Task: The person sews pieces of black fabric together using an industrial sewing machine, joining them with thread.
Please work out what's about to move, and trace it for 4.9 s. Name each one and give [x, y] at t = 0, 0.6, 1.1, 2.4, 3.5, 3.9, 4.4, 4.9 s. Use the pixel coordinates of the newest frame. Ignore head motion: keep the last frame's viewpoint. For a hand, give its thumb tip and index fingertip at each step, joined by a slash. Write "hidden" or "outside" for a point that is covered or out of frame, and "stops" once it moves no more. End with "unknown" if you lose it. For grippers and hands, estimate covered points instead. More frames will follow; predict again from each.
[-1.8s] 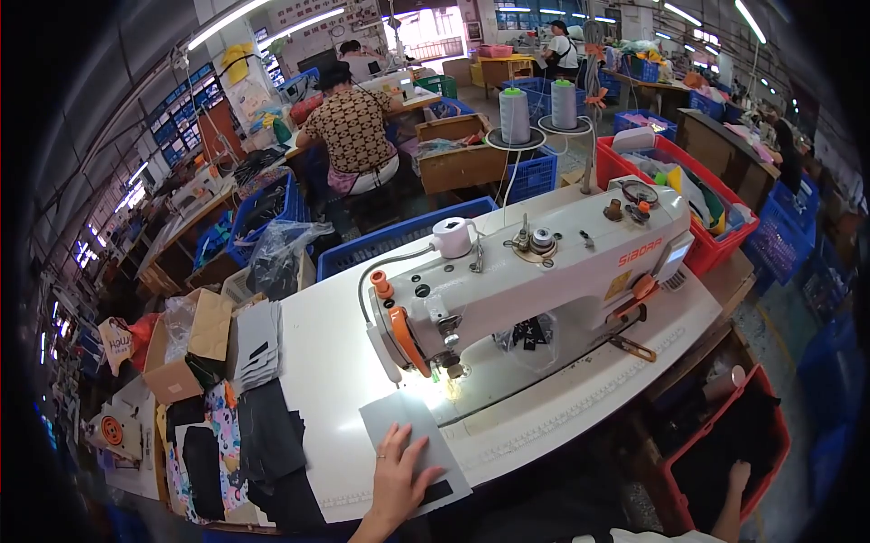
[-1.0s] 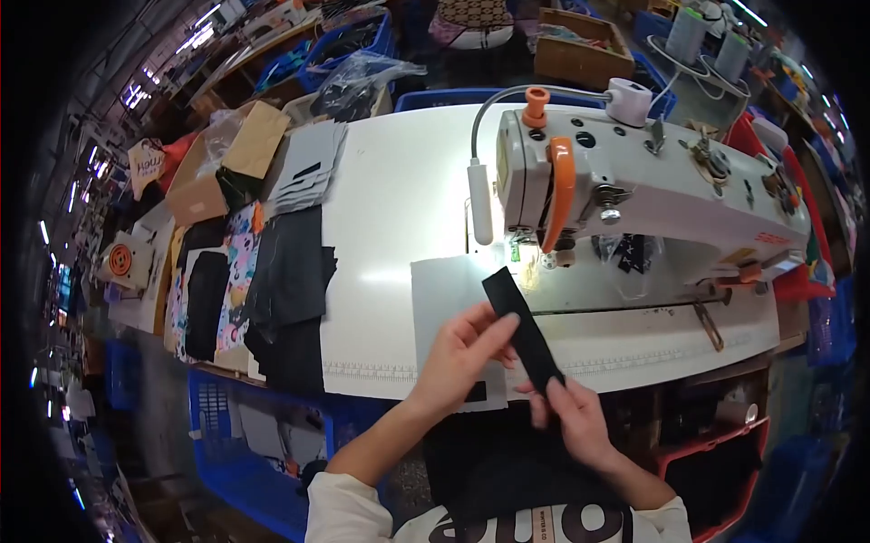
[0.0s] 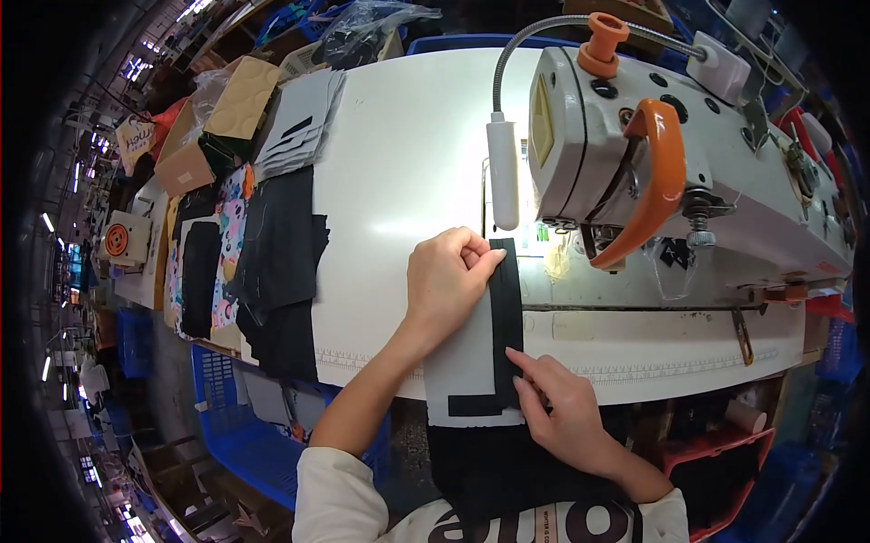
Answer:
grey fabric panel: [465, 346] [456, 363] [453, 348] hidden hidden hidden hidden hidden
black fabric strip: [507, 323] [504, 333] [509, 342] hidden hidden hidden hidden hidden
black fabric panel: [287, 238] [287, 238] [288, 238] [475, 340] [496, 324] [501, 322] [497, 318] [497, 313]
left hand: [495, 253]/[483, 259] [500, 258]/[485, 261] [267, 219]/[251, 230] [467, 316]/[438, 286] [525, 236]/[518, 233] [528, 245]/[520, 236] [508, 413]/[524, 396] [522, 383]/[535, 358]
right hand: [518, 385]/[509, 353] [514, 365]/[502, 321] [514, 376]/[512, 329] [529, 379]/[531, 348] [553, 351]/[553, 322] [555, 341]/[559, 320] [546, 365]/[546, 318] [546, 367]/[551, 325]

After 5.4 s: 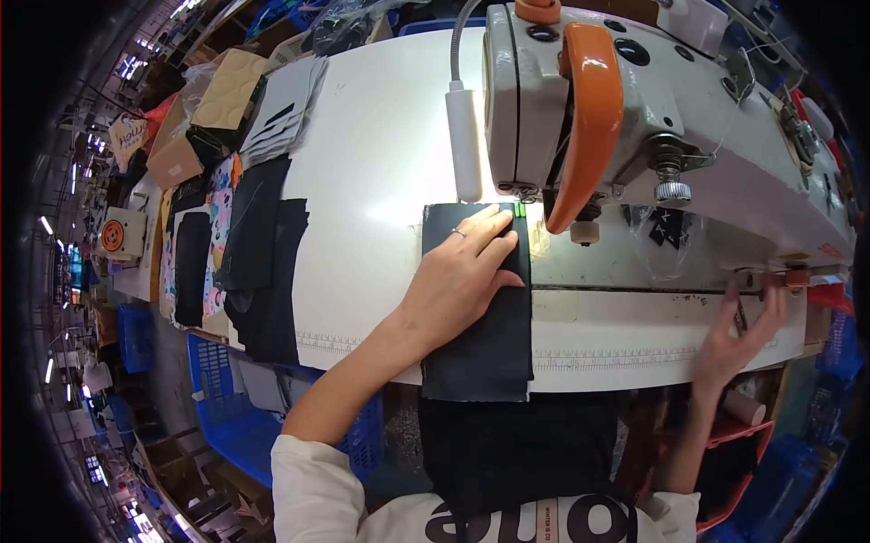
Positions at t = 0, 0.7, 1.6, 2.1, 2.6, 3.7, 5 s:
black fabric panel: [478, 305] [487, 284] [483, 280] [483, 280] [479, 287] [472, 276] [466, 218]
left hand: [512, 280]/[513, 238] [511, 358]/[513, 329] [499, 366]/[520, 350] [498, 370]/[517, 352] [493, 369]/[510, 348] [508, 312]/[517, 280] [500, 260]/[497, 229]
right hand: [735, 291]/[756, 276] [560, 371]/[564, 348] [529, 396]/[531, 377] [527, 394]/[529, 378] [533, 395]/[530, 382] [529, 390]/[522, 371] [532, 324]/[520, 299]

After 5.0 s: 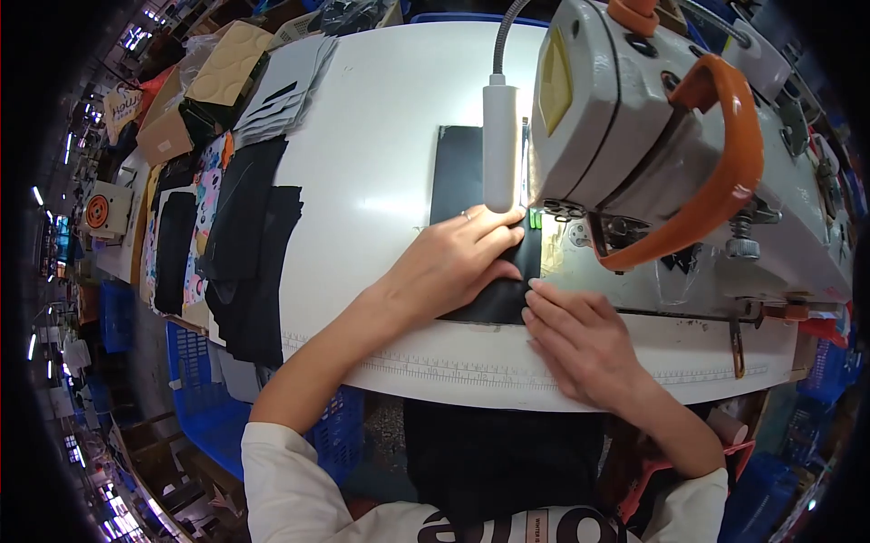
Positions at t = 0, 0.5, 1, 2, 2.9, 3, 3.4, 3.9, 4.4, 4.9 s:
grey fabric panel: hidden hidden hidden hidden hidden hidden [494, 299] [520, 307] [507, 307] [530, 292]
black fabric panel: [478, 224] [475, 195] [480, 194] [467, 153] [447, 257] [449, 256] [439, 255] [428, 259] stops
small black label: hidden hidden hidden hidden hidden hidden hidden hidden [531, 285] [536, 266]
left hand: [511, 273]/[511, 239] [514, 276]/[517, 252] [485, 285]/[518, 264] [493, 229]/[516, 218] [493, 315]/[499, 287] [491, 316]/[498, 290] [475, 266]/[474, 251] [501, 270]/[512, 255] [525, 278]/[531, 271] [525, 265]/[516, 267]
right hand: [540, 342]/[530, 317] [560, 290]/[548, 264] [551, 297]/[538, 268] [546, 291]/[538, 247] [581, 323]/[580, 305] [571, 332]/[569, 310] [553, 341]/[547, 319] [691, 267]/[693, 261] [545, 307]/[550, 291] [541, 318]/[539, 293]

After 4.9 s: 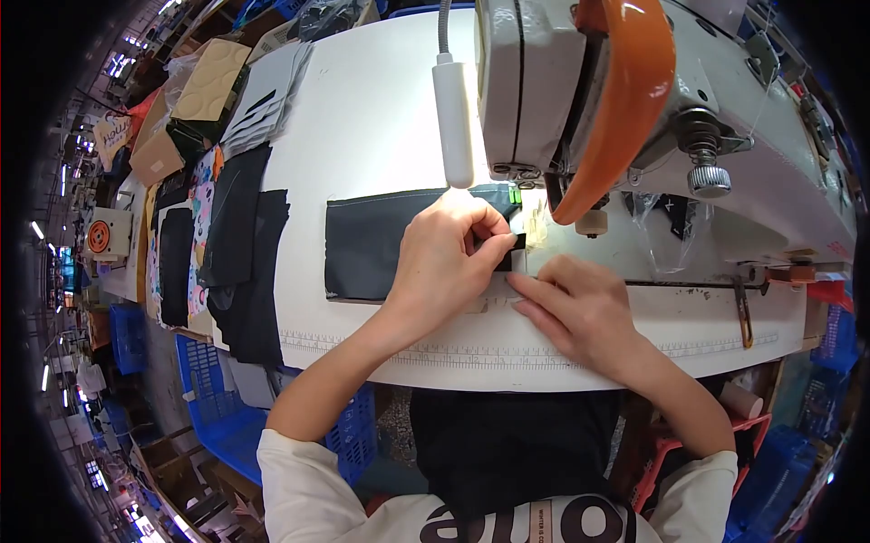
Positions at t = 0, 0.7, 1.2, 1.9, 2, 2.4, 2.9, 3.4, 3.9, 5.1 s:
black fabric panel: [402, 244] [398, 240] [388, 242] [420, 240] [423, 240] [418, 240] [414, 230] [414, 196] [418, 189] [466, 294]
left hand: [505, 242]/[497, 244] [499, 233]/[491, 237] [483, 240]/[481, 223] [480, 296]/[500, 262] [480, 303]/[503, 265] [477, 305]/[500, 273] [471, 296]/[493, 278] [460, 266]/[494, 237] [457, 256]/[495, 226] [499, 260]/[515, 226]
right hand: [528, 295]/[523, 269] [520, 316]/[508, 284] [525, 306]/[520, 261] [529, 300]/[527, 268] [539, 296]/[536, 267] [530, 315]/[518, 296] [526, 311]/[517, 289] [528, 277]/[519, 249] [527, 270]/[521, 236] [586, 301]/[577, 271]

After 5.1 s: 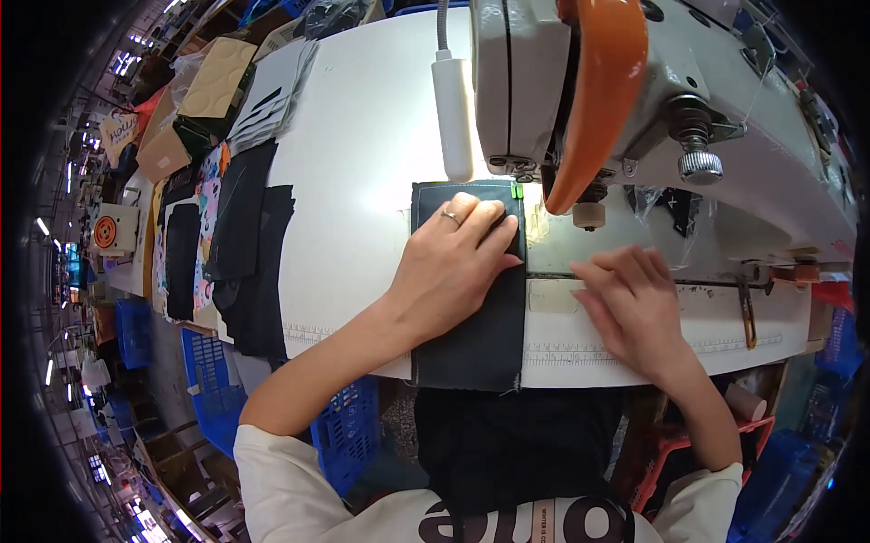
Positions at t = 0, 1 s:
left hand: [500, 255]/[516, 221] [500, 283]/[511, 248]
right hand: [587, 297]/[578, 266] [535, 347]/[522, 325]

